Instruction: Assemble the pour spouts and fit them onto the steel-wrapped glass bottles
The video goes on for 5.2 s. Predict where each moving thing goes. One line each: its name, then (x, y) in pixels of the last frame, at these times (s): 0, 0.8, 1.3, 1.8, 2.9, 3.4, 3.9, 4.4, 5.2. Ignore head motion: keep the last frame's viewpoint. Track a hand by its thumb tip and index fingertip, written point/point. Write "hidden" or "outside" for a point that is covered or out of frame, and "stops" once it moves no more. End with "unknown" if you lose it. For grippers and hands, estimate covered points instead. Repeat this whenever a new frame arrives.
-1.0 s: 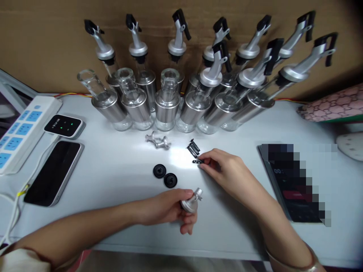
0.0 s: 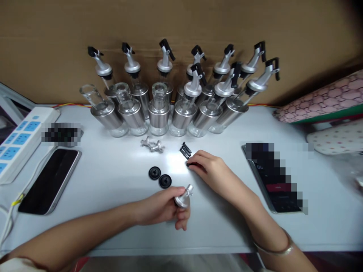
silver pour spout body: (184, 198) (180, 190) (183, 193) (189, 200) (182, 181) (186, 187) (182, 195) (183, 198) (188, 188)
black round stopper: hidden (176, 198) (178, 200) hidden (176, 182) (179, 190) (182, 184) (186, 185) hidden
left hand: (189, 189)/(179, 211) (180, 174)/(178, 206) (180, 174)/(180, 207) (188, 207)/(190, 222) (174, 188)/(186, 204) (183, 202)/(191, 208) (179, 180)/(182, 205) (179, 182)/(189, 200) (186, 192)/(183, 215)
right hand: (191, 164)/(185, 165) (193, 166)/(189, 165) (185, 186)/(185, 183) (185, 189)/(182, 189) (189, 176)/(185, 179) (189, 176)/(199, 191) (183, 202)/(190, 217) (181, 191)/(185, 187) (183, 172)/(205, 188)

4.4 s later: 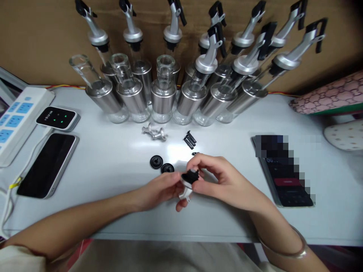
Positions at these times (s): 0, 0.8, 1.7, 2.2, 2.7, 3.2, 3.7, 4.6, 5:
silver pour spout body: (186, 189) (192, 179) (191, 180) (188, 177) (191, 192) (208, 175) (203, 165) (193, 169) (189, 169)
black round stopper: (191, 176) hidden hidden (192, 173) (201, 194) (214, 170) (209, 164) (207, 169) (203, 171)
left hand: (183, 172)/(192, 191) (190, 183)/(185, 205) (189, 187)/(179, 213) (185, 175)/(172, 203) (188, 180)/(160, 212) (204, 181)/(177, 194) (200, 176)/(171, 169) (186, 157)/(165, 177) (185, 158)/(158, 176)
right hand: (184, 182)/(189, 177) (187, 162)/(211, 179) (185, 162)/(208, 182) (187, 163)/(200, 182) (208, 207)/(197, 196) (217, 165)/(206, 179) (205, 159)/(205, 174) (200, 176)/(195, 171) (198, 177)/(193, 171)

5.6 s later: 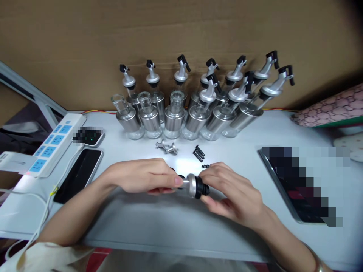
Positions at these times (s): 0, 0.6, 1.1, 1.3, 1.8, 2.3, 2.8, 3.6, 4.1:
silver pour spout body: (189, 184) (159, 152) (162, 155) (164, 158) stops
black round stopper: (201, 188) (191, 160) (184, 166) (184, 167) (177, 177) stops
steel-wrapped glass bottle: (196, 120) (196, 120) (196, 120) (196, 120) (196, 120) (196, 120) (194, 121) (207, 159) (199, 197)
silver pour spout with black stopper: (208, 94) (208, 94) (208, 94) (208, 94) (208, 94) (208, 94) (207, 93) (246, 121) (250, 127)
black spout lever: (215, 82) (215, 82) (215, 82) (215, 82) (215, 82) (215, 82) (214, 82) (279, 101) hidden
left hand: (188, 183)/(161, 195) (159, 153)/(154, 157) (156, 160)/(157, 156) (161, 163)/(161, 159) (163, 173)/(165, 173) (164, 182)/(166, 178) (168, 169)/(167, 164) (218, 171)/(211, 142) (193, 180)/(245, 182)
right hand: (200, 194)/(197, 189) (195, 162)/(187, 156) (191, 172)/(179, 165) (190, 171)/(180, 166) (185, 179)/(173, 176) (236, 116)/(236, 95) (198, 99)/(203, 87) (246, 76)/(237, 119) (284, 47)/(262, 117)

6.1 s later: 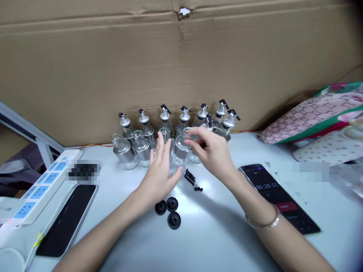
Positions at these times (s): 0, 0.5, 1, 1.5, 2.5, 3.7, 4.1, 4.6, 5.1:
silver pour spout with black stopper: hidden hidden hidden hidden (182, 221) (188, 226) (190, 229) (188, 224) (190, 226)
left hand: (180, 165)/(173, 138) (174, 166)/(179, 144) (184, 240)/(193, 248) (199, 253)/(213, 247) (194, 241)/(194, 248) (203, 254)/(186, 265) (201, 260)/(182, 258) (200, 248)/(184, 245) (208, 257)/(188, 244)
right hand: (185, 140)/(185, 139) (187, 139)/(186, 132) (194, 221)/(194, 225) (186, 208)/(184, 201) (180, 225)/(178, 205) (191, 223)/(190, 212) (188, 224)/(192, 216) (185, 215)/(194, 215) (177, 230)/(195, 216)

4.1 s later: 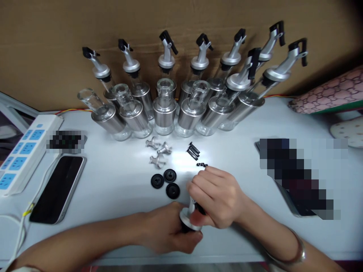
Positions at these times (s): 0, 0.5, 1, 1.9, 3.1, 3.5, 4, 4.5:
black spout lever: (200, 207) (197, 200) (193, 202) (190, 199) (216, 177) (213, 149) (207, 141) (201, 141)
left hand: (199, 241)/(178, 238) (200, 233)/(181, 228) (208, 241)/(186, 224) (197, 234)/(175, 221) (198, 240)/(191, 230) (202, 233)/(191, 226) stops
right hand: (191, 224)/(193, 198) (187, 210)/(196, 199) (174, 222)/(197, 199) (185, 217)/(193, 199) (221, 158)/(212, 191) (211, 143)/(211, 147) (209, 147)/(202, 142) (207, 148)/(199, 141)

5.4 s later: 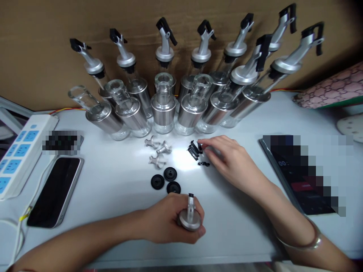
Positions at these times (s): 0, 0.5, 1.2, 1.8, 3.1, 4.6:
black spout lever: (200, 148) (196, 146) (197, 147) (196, 146) (193, 145) (191, 146)
right hand: (206, 149)/(197, 144) (199, 157)/(192, 149) (202, 153)/(195, 140) (199, 155)/(194, 147) (194, 164)/(188, 155) (191, 167)/(189, 147)

